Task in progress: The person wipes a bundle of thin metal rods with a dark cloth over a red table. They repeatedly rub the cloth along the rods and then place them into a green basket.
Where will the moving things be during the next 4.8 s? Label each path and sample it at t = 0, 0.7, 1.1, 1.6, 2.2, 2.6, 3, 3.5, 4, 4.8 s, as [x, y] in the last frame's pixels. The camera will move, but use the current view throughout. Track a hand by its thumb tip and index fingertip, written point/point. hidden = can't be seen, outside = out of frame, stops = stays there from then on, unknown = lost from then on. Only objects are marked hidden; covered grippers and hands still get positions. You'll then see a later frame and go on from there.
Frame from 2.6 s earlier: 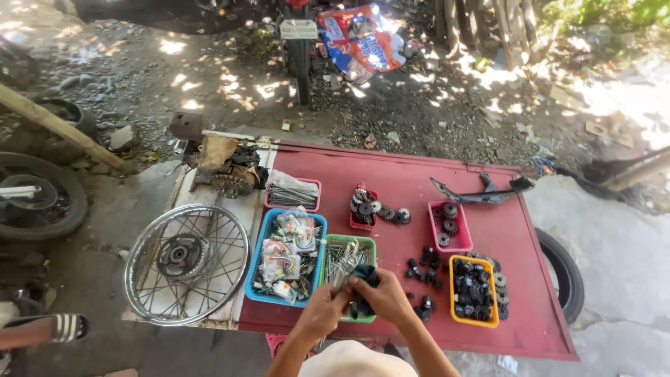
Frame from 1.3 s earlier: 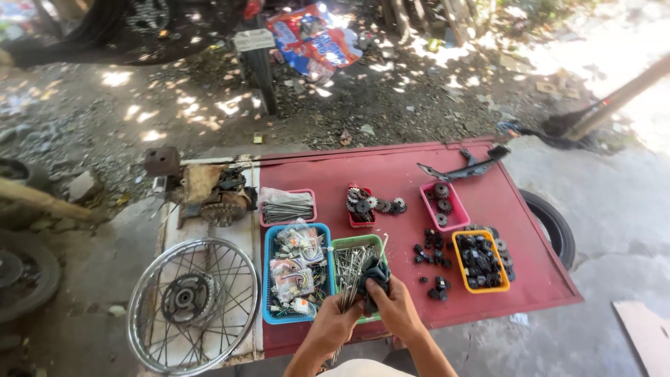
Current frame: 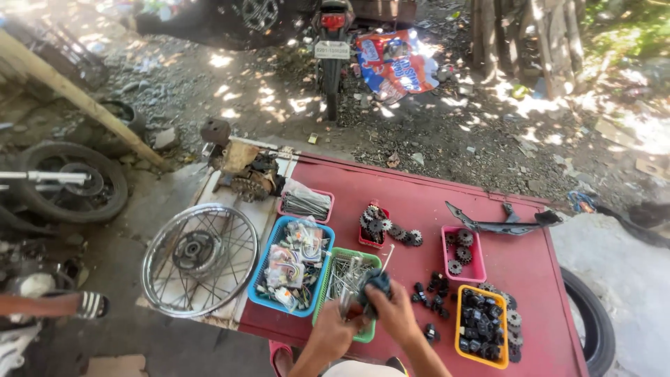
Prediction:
dark cloth: [375, 287] [372, 297] [382, 283] [419, 273] [381, 282] [338, 300] [367, 284] [392, 276] [374, 279] [360, 268]
bundle of thin metal rods: [347, 302] [319, 309] [324, 299] [370, 309] [337, 300] [312, 284] [305, 291] [347, 298] [334, 300] [313, 275]
left hand: [367, 323]/[368, 322] [326, 333]/[322, 335] [334, 324]/[335, 322] [381, 332]/[384, 332] [346, 322]/[346, 319] [318, 315]/[319, 308] [312, 323]/[303, 317] [359, 325]/[354, 320] [353, 323]/[345, 320] [321, 300]/[315, 296]
right hand: [369, 290]/[365, 289] [366, 296]/[365, 290] [379, 281]/[377, 275] [419, 267]/[414, 268] [376, 284]/[371, 282] [331, 302]/[328, 305] [366, 283]/[363, 280] [390, 274]/[385, 272] [372, 278]/[365, 275] [354, 268]/[357, 257]

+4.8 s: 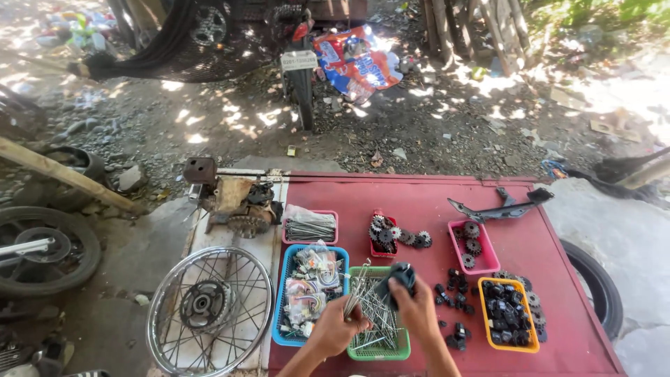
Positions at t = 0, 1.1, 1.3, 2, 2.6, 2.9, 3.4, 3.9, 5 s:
dark cloth: [397, 282] [401, 272] [417, 259] [391, 268] [399, 277] [398, 287] [397, 298] [410, 312] [415, 287]
bundle of thin metal rods: [353, 299] [368, 293] [370, 289] [361, 279] [360, 292] [358, 290] [346, 284] [382, 315] [382, 317]
left hand: [367, 323]/[360, 320] [382, 310]/[385, 309] [382, 305]/[385, 311] [385, 300]/[379, 299] [379, 311]/[379, 311] [379, 308]/[379, 305] [354, 287]/[367, 294] [393, 318]/[393, 336] [397, 340]/[399, 338]
right hand: [392, 283]/[390, 271] [398, 275]/[394, 264] [417, 256]/[411, 259] [391, 268]/[387, 257] [397, 277]/[390, 264] [391, 287]/[385, 273] [391, 302]/[391, 299] [401, 307]/[399, 309] [421, 277]/[411, 279]

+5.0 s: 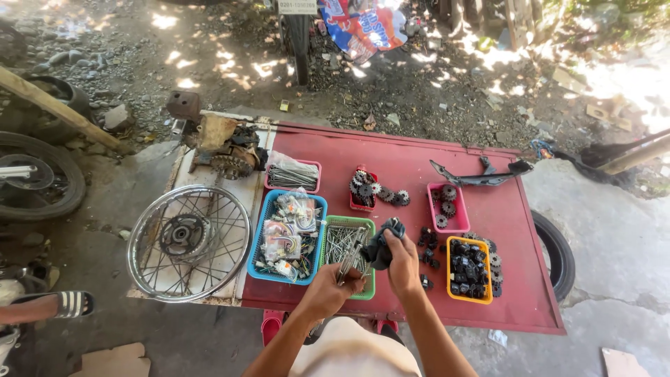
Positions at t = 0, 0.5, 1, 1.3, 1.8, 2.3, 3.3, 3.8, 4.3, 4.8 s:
dark cloth: [383, 242] [384, 236] [377, 250] [365, 256] [420, 241] [403, 238] [368, 257] stops
bundle of thin metal rods: [349, 265] [349, 262] [342, 270] [341, 259] [383, 258] [361, 252] [347, 248] [344, 247] [348, 248] [341, 254]
left hand: [360, 287]/[361, 284] [357, 282]/[359, 284] [350, 288]/[351, 293] [361, 284]/[354, 281] [388, 276]/[386, 280] [373, 269]/[372, 272] [355, 275]/[356, 269] [363, 263]/[359, 266] [365, 262]/[362, 268] [362, 266]/[355, 273]
right hand: [389, 234]/[380, 235] [391, 226]/[383, 230] [380, 242]/[372, 242] [365, 254]/[358, 253] [427, 233]/[419, 234] [406, 230]/[399, 234] [366, 255]/[358, 255] [357, 251]/[358, 257] [359, 250]/[360, 258] [357, 258]/[356, 262]

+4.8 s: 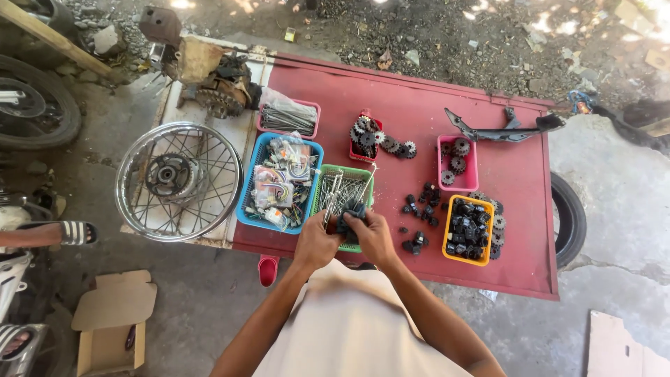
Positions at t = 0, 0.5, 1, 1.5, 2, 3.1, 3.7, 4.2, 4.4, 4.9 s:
dark cloth: [351, 218] [379, 202] [376, 199] [363, 194] [390, 180] [341, 200] [338, 205] [354, 195] [348, 199] [342, 210]
bundle of thin metal rods: [329, 210] [328, 216] [320, 203] [325, 208] [318, 213] [312, 204] stops
left hand: [349, 225]/[342, 231] [332, 221]/[334, 222] [324, 204]/[338, 215] [331, 207]/[347, 222] [327, 216]/[339, 224] [335, 220]/[333, 221] [333, 216]/[332, 221] [337, 224]/[332, 225] [332, 219]/[329, 225] [336, 219]/[332, 225]
right hand: [343, 216]/[342, 220] [372, 196]/[374, 210] [370, 192]/[369, 199] [352, 185]/[354, 186] [390, 161]/[386, 165] [336, 187]/[332, 191] [334, 195]/[337, 200] [355, 176]/[353, 182] [346, 183]/[347, 194] [337, 196]/[337, 205]

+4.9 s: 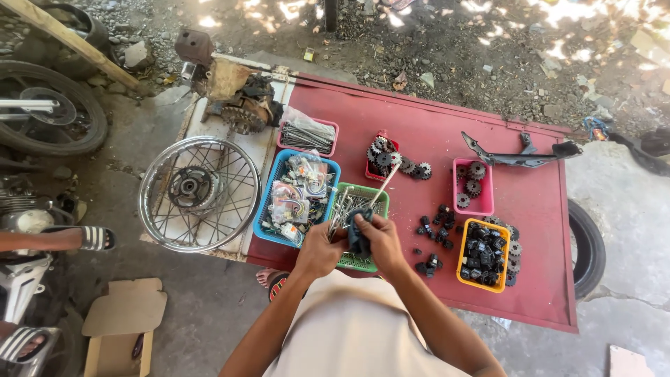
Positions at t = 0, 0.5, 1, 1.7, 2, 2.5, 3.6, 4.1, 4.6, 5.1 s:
dark cloth: [359, 229] [357, 233] [363, 228] [379, 218] [362, 224] [379, 217] [380, 239] [365, 237] [380, 227] [364, 230]
left hand: [352, 238]/[348, 244] [352, 241]/[347, 247] [355, 252]/[346, 250] [346, 247]/[347, 251] [356, 250]/[349, 249] [344, 234]/[348, 239] [344, 245]/[354, 253] [345, 236]/[351, 246] [345, 241]/[354, 248] [357, 234]/[361, 234]
right hand: [354, 215]/[354, 224] [355, 217]/[354, 226] [364, 211]/[361, 221] [377, 200]/[376, 209] [362, 210]/[360, 220] [381, 208]/[380, 182] [370, 227]/[369, 233] [350, 227]/[349, 226] [373, 211]/[372, 210] [354, 223]/[351, 226]

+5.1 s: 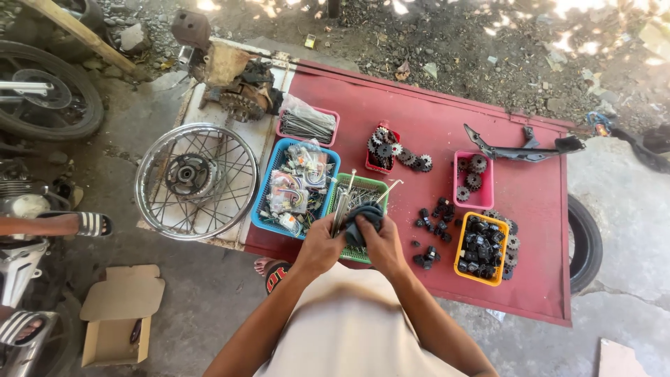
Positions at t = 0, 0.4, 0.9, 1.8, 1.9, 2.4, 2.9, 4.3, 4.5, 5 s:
dark cloth: [362, 223] [397, 203] [407, 197] [371, 225] [372, 226] [380, 219] [377, 225] [396, 200] [385, 212] [404, 199]
bundle of thin metal rods: [339, 217] [340, 228] [351, 232] [346, 222] [347, 225] [347, 227] [344, 227] [354, 230] [349, 228] [339, 224]
left hand: [355, 227]/[359, 227] [353, 246]/[354, 243] [362, 248]/[363, 248] [367, 245]/[364, 241] [364, 249]/[363, 245] [356, 242]/[361, 246] [359, 245]/[359, 244] [362, 245]/[363, 252] [361, 246]/[360, 248] [358, 247]/[354, 245]
right hand: [353, 216]/[349, 218] [403, 187]/[389, 193] [409, 182]/[393, 196] [360, 211]/[358, 227] [362, 212]/[362, 230] [375, 201]/[368, 222] [372, 203]/[363, 219] [400, 181]/[385, 183] [386, 193]/[374, 193] [405, 178]/[393, 176]

